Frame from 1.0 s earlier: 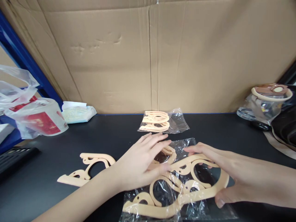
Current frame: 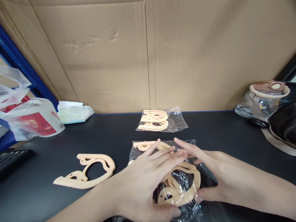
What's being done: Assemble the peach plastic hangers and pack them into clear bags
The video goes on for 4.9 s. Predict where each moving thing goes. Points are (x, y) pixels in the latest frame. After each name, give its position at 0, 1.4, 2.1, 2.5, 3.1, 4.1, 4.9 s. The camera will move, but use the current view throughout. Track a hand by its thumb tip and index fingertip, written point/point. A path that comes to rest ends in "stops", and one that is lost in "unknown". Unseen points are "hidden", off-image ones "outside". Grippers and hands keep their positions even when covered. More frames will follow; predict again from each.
peach folding hanger: (178, 184) (164, 187) (154, 190) (154, 190) hidden hidden hidden
peach folding hanger: (89, 171) (89, 171) (89, 171) (125, 164) (194, 151) (178, 157) (162, 162)
clear bag of peach hangers: (166, 181) (166, 179) (166, 183) (166, 183) (166, 183) (159, 173) (162, 176)
left hand: (178, 218)/(188, 155) (175, 221)/(176, 151) (114, 190)/(129, 135) unknown
right hand: (196, 192)/(176, 139) (187, 164)/(171, 145) (190, 148)/(185, 137) (191, 148)/(185, 143) (191, 172)/(182, 133) (190, 176)/(180, 128) (181, 168)/(172, 133)

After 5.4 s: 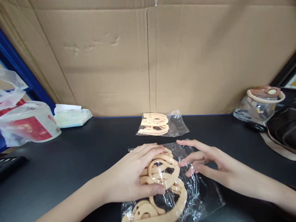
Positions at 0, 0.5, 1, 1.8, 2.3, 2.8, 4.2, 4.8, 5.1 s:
peach folding hanger: (160, 172) (158, 172) (153, 166) (153, 166) (153, 166) (153, 166) hidden hidden hidden
clear bag of peach hangers: (166, 185) (163, 184) (163, 181) (158, 180) (157, 180) (155, 179) (147, 178) (134, 128) (128, 105)
clear bag of peach hangers: (161, 124) (161, 124) (161, 124) (161, 124) (161, 124) (161, 124) (153, 126) (155, 129) (151, 130)
left hand: (167, 195)/(169, 151) (161, 192)/(170, 158) (181, 208)/(190, 198) (193, 220)/outside (192, 221)/outside unknown
right hand: (190, 163)/(177, 142) (200, 143)/(189, 134) (192, 156)/(183, 131) (179, 177)/(168, 161) (178, 177)/(165, 163) (175, 179)/(159, 152) (156, 133)/(153, 122) (157, 143)/(154, 119) (156, 145)/(155, 123)

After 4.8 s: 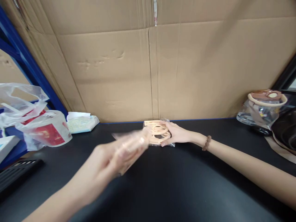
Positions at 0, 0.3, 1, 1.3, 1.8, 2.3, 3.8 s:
clear bag of peach hangers: (139, 133) (133, 112) (157, 129) (154, 125) stops
right hand: (160, 147)/(157, 124) (159, 149)/(158, 128) (162, 124)/(159, 119) (158, 127)/(156, 117) (171, 135)/(166, 134) (176, 152)/(169, 146) (221, 138)/(226, 148)

